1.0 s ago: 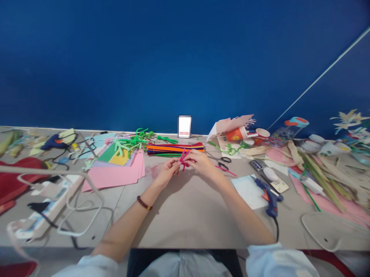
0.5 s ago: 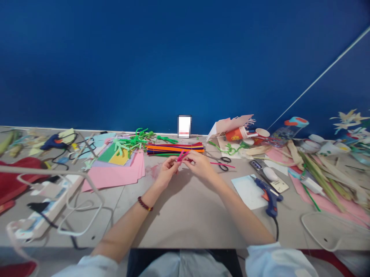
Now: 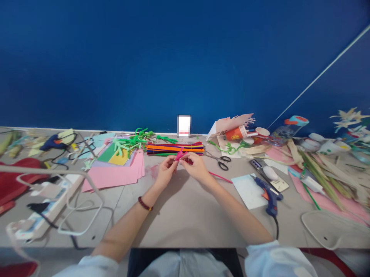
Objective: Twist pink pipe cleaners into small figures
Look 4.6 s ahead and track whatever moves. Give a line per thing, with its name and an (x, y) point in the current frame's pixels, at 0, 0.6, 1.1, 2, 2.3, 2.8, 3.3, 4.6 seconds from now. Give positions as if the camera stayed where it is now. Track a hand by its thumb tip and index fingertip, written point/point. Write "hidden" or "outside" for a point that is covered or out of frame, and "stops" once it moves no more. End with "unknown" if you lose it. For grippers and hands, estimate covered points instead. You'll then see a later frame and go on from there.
pink pipe cleaner figure: (180, 156) (183, 163) (189, 173) (187, 169) (186, 169) (184, 165) stops
left hand: (179, 161)/(178, 160) (183, 165)/(184, 167) (185, 172)/(185, 175) (183, 167)/(184, 165) (182, 167)/(183, 166) (180, 165)/(183, 166) stops
right hand: (181, 160)/(180, 161) (185, 161)/(184, 162) (184, 169)/(186, 170) (184, 160)/(186, 163) (182, 161)/(185, 166) (183, 160)/(183, 164) stops

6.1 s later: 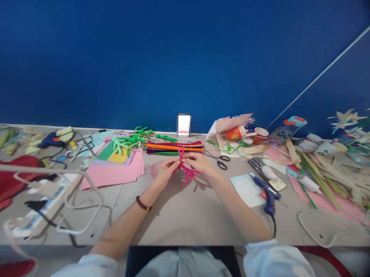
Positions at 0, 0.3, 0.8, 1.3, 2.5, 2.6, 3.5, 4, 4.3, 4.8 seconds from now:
pink pipe cleaner figure: (184, 168) (183, 167) (183, 168) (184, 168) (181, 171) (182, 169) (178, 157) stops

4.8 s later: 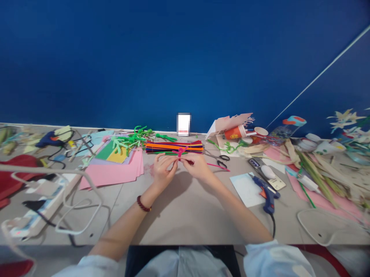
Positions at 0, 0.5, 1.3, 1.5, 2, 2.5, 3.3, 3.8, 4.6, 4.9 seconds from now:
pink pipe cleaner figure: (180, 155) (181, 154) (179, 154) (179, 154) (178, 156) (177, 156) (182, 163) (184, 161) (179, 159) (179, 158)
left hand: (177, 162)/(180, 161) (178, 159)/(179, 159) (182, 163)/(181, 159) (182, 162)/(180, 160) (182, 163)/(178, 162) (181, 163)/(178, 164) (182, 164)/(181, 166) (182, 168)/(183, 168) (180, 160)/(179, 162) (180, 160)/(178, 163)
right hand: (183, 160)/(178, 163) (184, 160)/(179, 161) (187, 160)/(180, 162) (187, 160)/(181, 161) (187, 161)/(182, 164) (185, 161)/(182, 163) (193, 151)/(192, 169) (191, 159)/(188, 163) (182, 159)/(183, 159) (180, 158)/(181, 160)

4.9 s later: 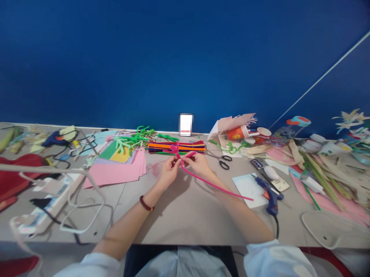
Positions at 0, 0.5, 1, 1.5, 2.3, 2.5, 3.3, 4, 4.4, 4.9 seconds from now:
pink pipe cleaner figure: (181, 158) (178, 157) (180, 159) (182, 162) (181, 161) (181, 161) (176, 156) (178, 158) (183, 165) (178, 159)
left hand: (182, 160)/(181, 163) (180, 159)/(180, 160) (180, 160)/(179, 159) (181, 164)/(182, 163) (181, 164)/(181, 164) (180, 163)/(182, 162) (177, 159)/(176, 162) (181, 161)/(179, 161) (185, 172)/(184, 173) (181, 163)/(179, 165)
right hand: (183, 158)/(184, 160) (183, 156)/(182, 161) (182, 159)/(183, 163) (186, 162)/(187, 165) (186, 162)/(186, 165) (185, 161)/(184, 165) (183, 164)/(180, 163) (184, 160)/(183, 162) (186, 168)/(187, 167) (184, 164)/(182, 166)

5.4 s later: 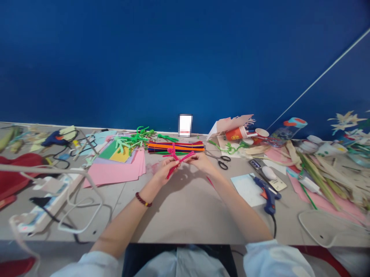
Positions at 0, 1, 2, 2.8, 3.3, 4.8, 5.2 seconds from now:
left hand: (180, 162)/(178, 163) (178, 160)/(176, 163) (178, 157)/(176, 160) (185, 168)/(184, 169) (178, 158)/(177, 160) (182, 162)/(181, 166) (179, 161)/(181, 159)

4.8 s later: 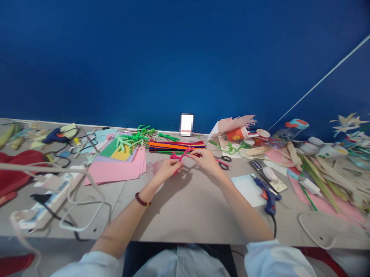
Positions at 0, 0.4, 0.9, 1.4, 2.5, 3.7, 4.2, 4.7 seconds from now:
pink pipe cleaner figure: (180, 158) (183, 157) (190, 161) (189, 164) (191, 165) (193, 170) (184, 162) (184, 165)
left hand: (183, 162)/(182, 166) (180, 160)/(182, 158) (184, 163)/(186, 165) (183, 168)/(187, 169) (184, 169)/(188, 171) (188, 174)/(192, 178) (181, 160)/(182, 160) (185, 161)/(186, 161)
right hand: (189, 155)/(189, 158) (186, 159)/(185, 160) (190, 159)/(188, 160) (189, 165)/(189, 168) (191, 162)/(192, 165) (194, 165)/(193, 169) (191, 162)/(192, 168) (193, 158)/(191, 160)

